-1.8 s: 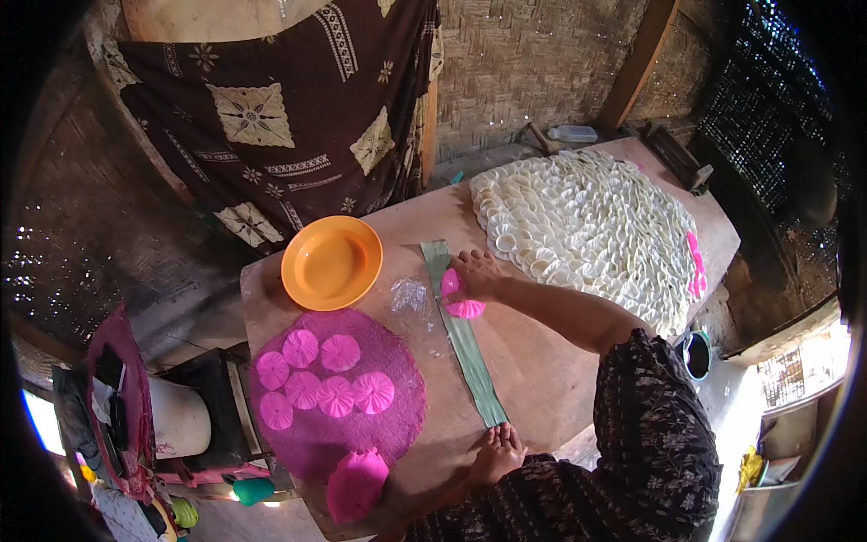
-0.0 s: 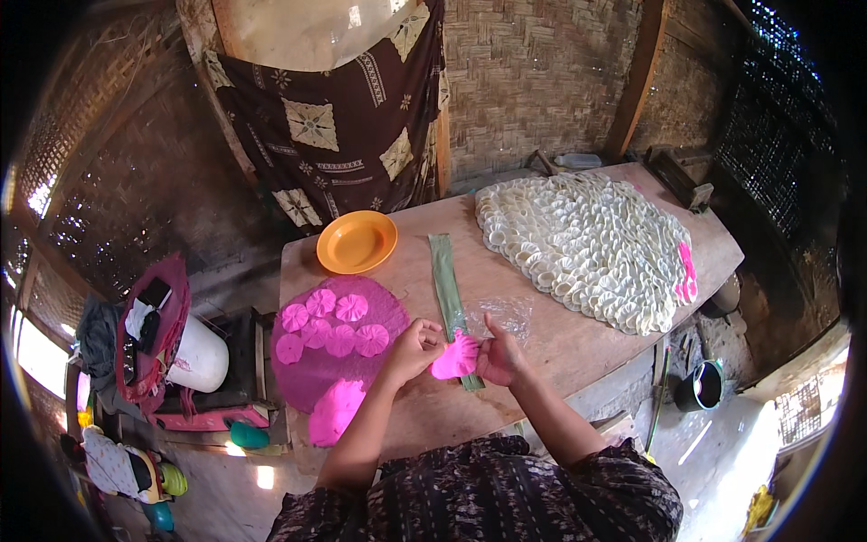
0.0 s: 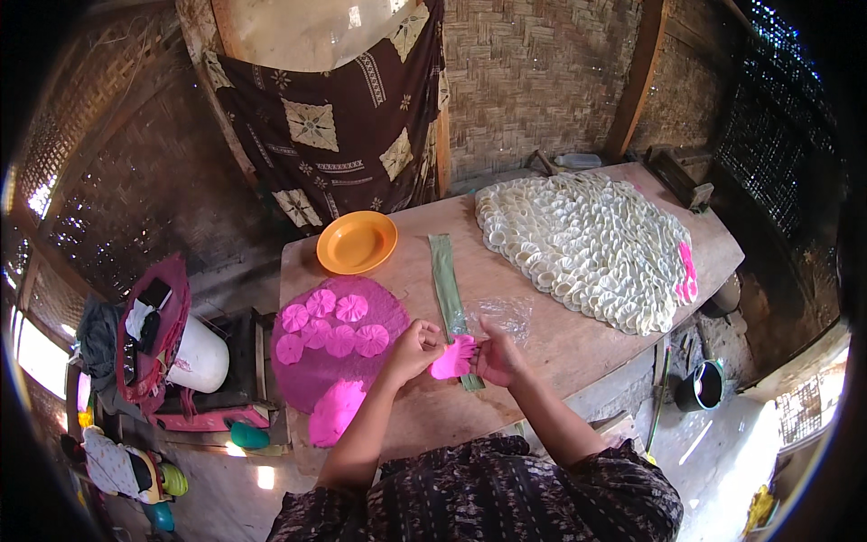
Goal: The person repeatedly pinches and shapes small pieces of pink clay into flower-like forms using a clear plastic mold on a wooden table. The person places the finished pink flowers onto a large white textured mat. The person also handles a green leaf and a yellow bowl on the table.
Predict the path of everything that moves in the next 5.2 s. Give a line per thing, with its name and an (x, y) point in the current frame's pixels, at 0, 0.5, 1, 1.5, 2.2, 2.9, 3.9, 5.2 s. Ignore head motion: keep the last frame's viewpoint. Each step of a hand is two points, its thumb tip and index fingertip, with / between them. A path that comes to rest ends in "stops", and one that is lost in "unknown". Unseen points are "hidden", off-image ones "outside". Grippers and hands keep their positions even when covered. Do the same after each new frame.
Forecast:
small piece of pink clay: (454, 358) (470, 348) (485, 298) hidden hidden hidden hidden hidden
pink pleated clay flower: hidden hidden hidden (484, 335) (480, 345) (479, 348) (470, 329) (456, 335)
left hand: (445, 346)/(439, 331) (455, 337)/(446, 329) (444, 308)/(478, 304) (453, 316)/(469, 324) (459, 331)/(472, 329) (464, 348)/(471, 346) (454, 333)/(465, 332) (442, 339)/(443, 333)
right hand: (478, 324)/(458, 335) (473, 336)/(468, 335) (523, 295)/(501, 298) (530, 313)/(500, 319) (507, 322)/(499, 313) (492, 336)/(483, 333) (487, 319)/(472, 320) (472, 322)/(467, 315)

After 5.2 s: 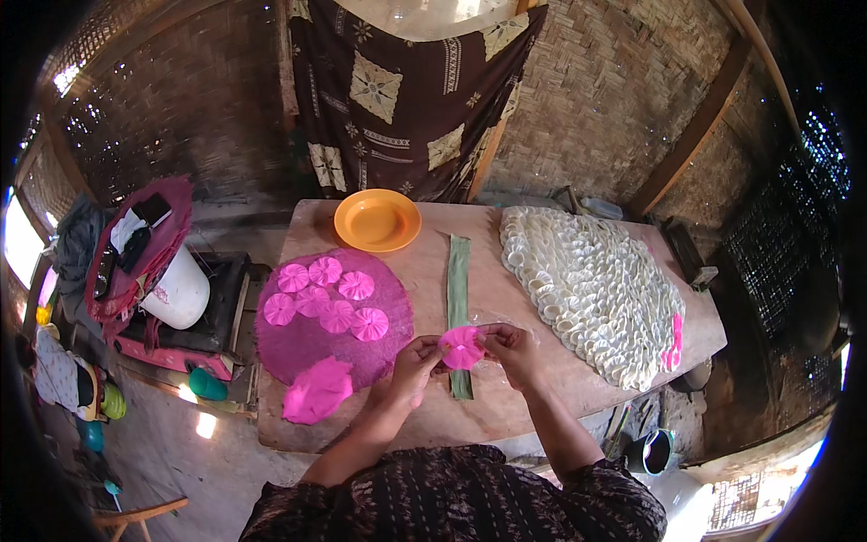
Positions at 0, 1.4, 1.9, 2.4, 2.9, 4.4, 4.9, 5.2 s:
clear plastic sheet: (499, 325) (499, 325) (499, 325) (499, 325) (499, 325) (458, 358) (436, 364) (437, 330)
small piece of pink clay: hidden (460, 354) (427, 361) hidden hidden (463, 348) (458, 359) (461, 335)
pink pleated clay flower: (462, 347) (384, 298) stops
left hand: (444, 347)/(445, 341) (381, 339)/(419, 338) (398, 325)/(422, 309) (451, 373)/(475, 375) (441, 375)/(466, 389) (462, 417)/(463, 392) (458, 424)/(457, 402) (464, 428)/(460, 407)
right hand: (480, 338)/(474, 330) (460, 352)/(462, 338) (431, 360)/(439, 351) (394, 419)/(397, 344) (410, 450)/(399, 388) (460, 345)/(465, 344) (450, 381)/(468, 343) (451, 346)/(468, 311)

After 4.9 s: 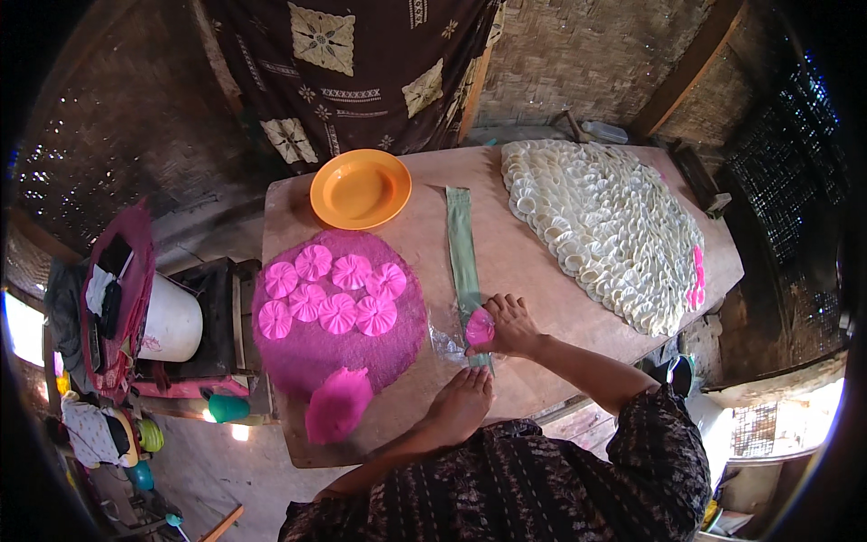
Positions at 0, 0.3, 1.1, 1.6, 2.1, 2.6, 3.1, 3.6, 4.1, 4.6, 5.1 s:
clear plastic sheet: (455, 336) (450, 297) (486, 291) (489, 350) stops
small piece of pink clay: (478, 327) (477, 299) (478, 279) (512, 293) (467, 303) (481, 313) (491, 308) stops
pink pleated clay flower: (352, 271) (352, 271) (352, 271) (352, 271) (352, 271) (352, 271) (352, 271) (352, 271) (352, 271) (363, 264) (371, 308)
left hand: (489, 399)/(485, 376) (496, 402)/(488, 379) (440, 286)/(419, 265) (468, 291)/(481, 283) (463, 322)/(460, 314) (426, 327)/(429, 322) (424, 370)/(419, 354) (384, 354)/(388, 333) (340, 338)/(340, 315) (315, 336)/(315, 312) (325, 317)/(340, 293)
right hand: (474, 352)/(486, 307) (468, 314)/(480, 270) (470, 275)/(482, 259) (537, 280)/(526, 285) (485, 291)/(480, 291) (461, 315)/(445, 316) (442, 368)/(417, 360) (411, 353)/(386, 341) (399, 284)/(377, 283) (391, 275)/(370, 267) (415, 318)/(373, 307)

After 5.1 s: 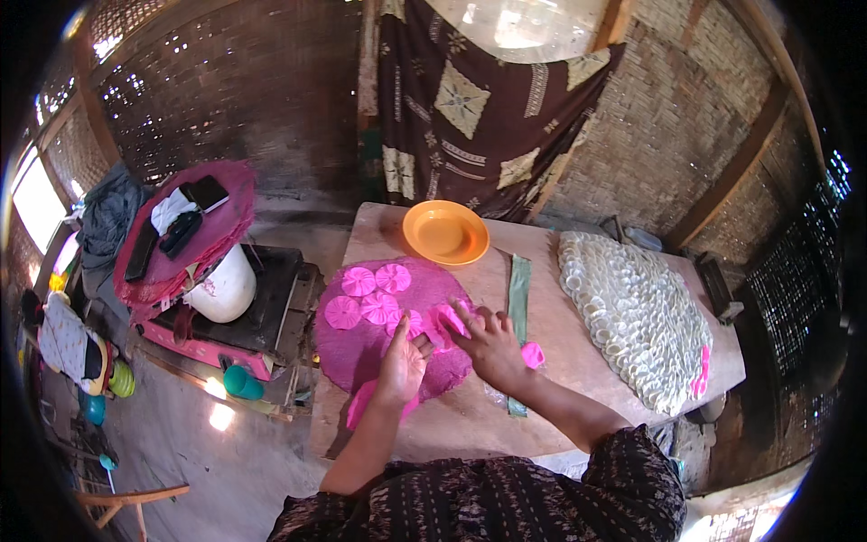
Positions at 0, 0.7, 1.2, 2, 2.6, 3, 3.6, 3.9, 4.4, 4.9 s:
clear plastic sheet: (501, 393) (501, 393) (501, 393) (501, 393) (501, 393) (523, 378) (496, 380) (518, 356) (494, 361) (504, 289)
small piece of pink clay: (532, 355) (532, 355) (532, 355) (532, 355) (525, 356) (515, 342) (512, 377) (529, 353) (515, 361) (520, 297)
pink pleated clay flower: (446, 324) (524, 379) (576, 408) (641, 401) stops
left hand: (403, 320)/(413, 309) (522, 393)/(508, 347) (568, 418)/(571, 378) (581, 397)/(583, 384) (508, 358)/(511, 336) (509, 341)/(499, 330) (500, 384)/(497, 362) (511, 413)/(516, 390) (515, 430)/(510, 406) (518, 426)/(511, 405)
right hand: (477, 343)/(446, 325) (543, 409)/(530, 388) (576, 414)/(590, 384) (642, 403)/(654, 378) (564, 383)/(573, 362) (523, 365)/(533, 361) (508, 370)/(514, 357) (526, 352)/(527, 350) (506, 374)/(516, 344) (508, 298)/(522, 280)

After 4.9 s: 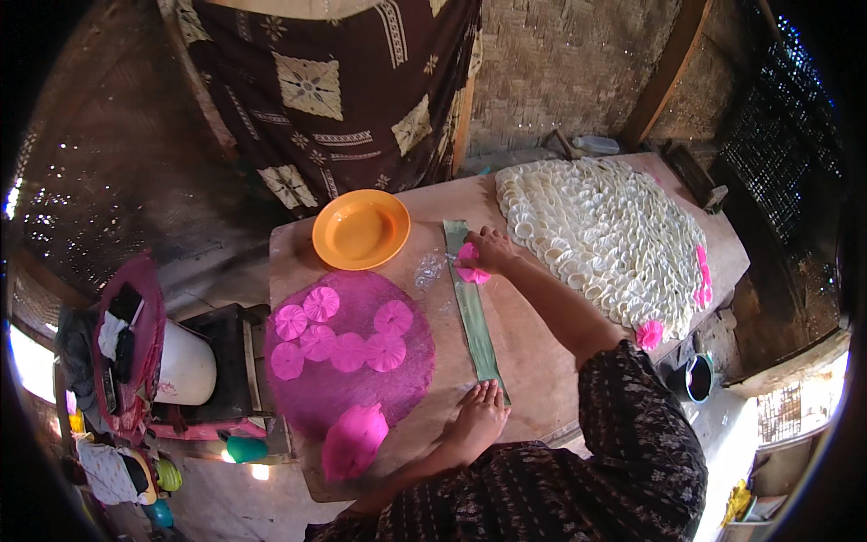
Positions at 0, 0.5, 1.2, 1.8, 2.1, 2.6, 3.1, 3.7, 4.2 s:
clear plastic sheet: (444, 268) (512, 353) (487, 436) stops
small piece of pink clay: (471, 263) (495, 329) (475, 335) (481, 328) (477, 330) (469, 333) (479, 335) (489, 328) (489, 328)
left hand: (509, 410)/(495, 388) (455, 314)/(433, 291) (465, 349)/(468, 344) (443, 343)/(441, 333) (454, 351)/(450, 338) (448, 351)/(449, 340) (462, 367)/(458, 349) (464, 376)/(450, 346) (405, 356)/(416, 343)
right hand: (458, 268)/(468, 242) (491, 312)/(493, 313) (486, 324)/(486, 321) (462, 332)/(452, 335) (463, 350)/(464, 338) (468, 339)/(464, 341) (474, 369)/(468, 357) (470, 375)/(460, 367) (468, 371)/(448, 360)

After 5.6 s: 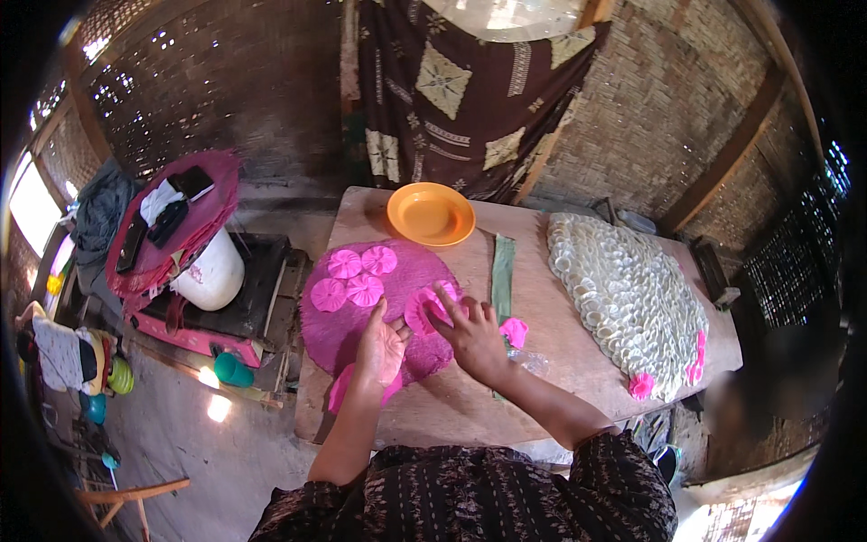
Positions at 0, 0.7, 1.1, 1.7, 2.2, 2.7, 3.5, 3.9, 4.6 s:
clear plastic sheet: (526, 362) (526, 362) (526, 362) (526, 362) (526, 362) (526, 362) (526, 362) (511, 363) (484, 346)
small piece of pink clay: (513, 332) (513, 332) (513, 332) (499, 334) (505, 312) (570, 385) (483, 393) (442, 394) (471, 370)
pink pleated clay flower: (425, 312) (543, 376) (587, 388) (659, 399) (671, 389) (681, 386) stops
left hand: (381, 303)/(395, 294) (523, 349)/(520, 334) (585, 385)/(575, 351) (496, 333)/(501, 321) (502, 284)/(506, 285) (573, 350)/(575, 328) (473, 364)/(515, 375) (433, 339)/(471, 343) (467, 325)/(478, 322)
right hand: (459, 332)/(426, 312) (547, 383)/(562, 341) (580, 391)/(605, 364) (660, 401)/(679, 383) (678, 394)/(689, 389) (595, 364)/(607, 323) (487, 490)/(456, 415) (506, 370)/(503, 340) (475, 369)/(475, 361)

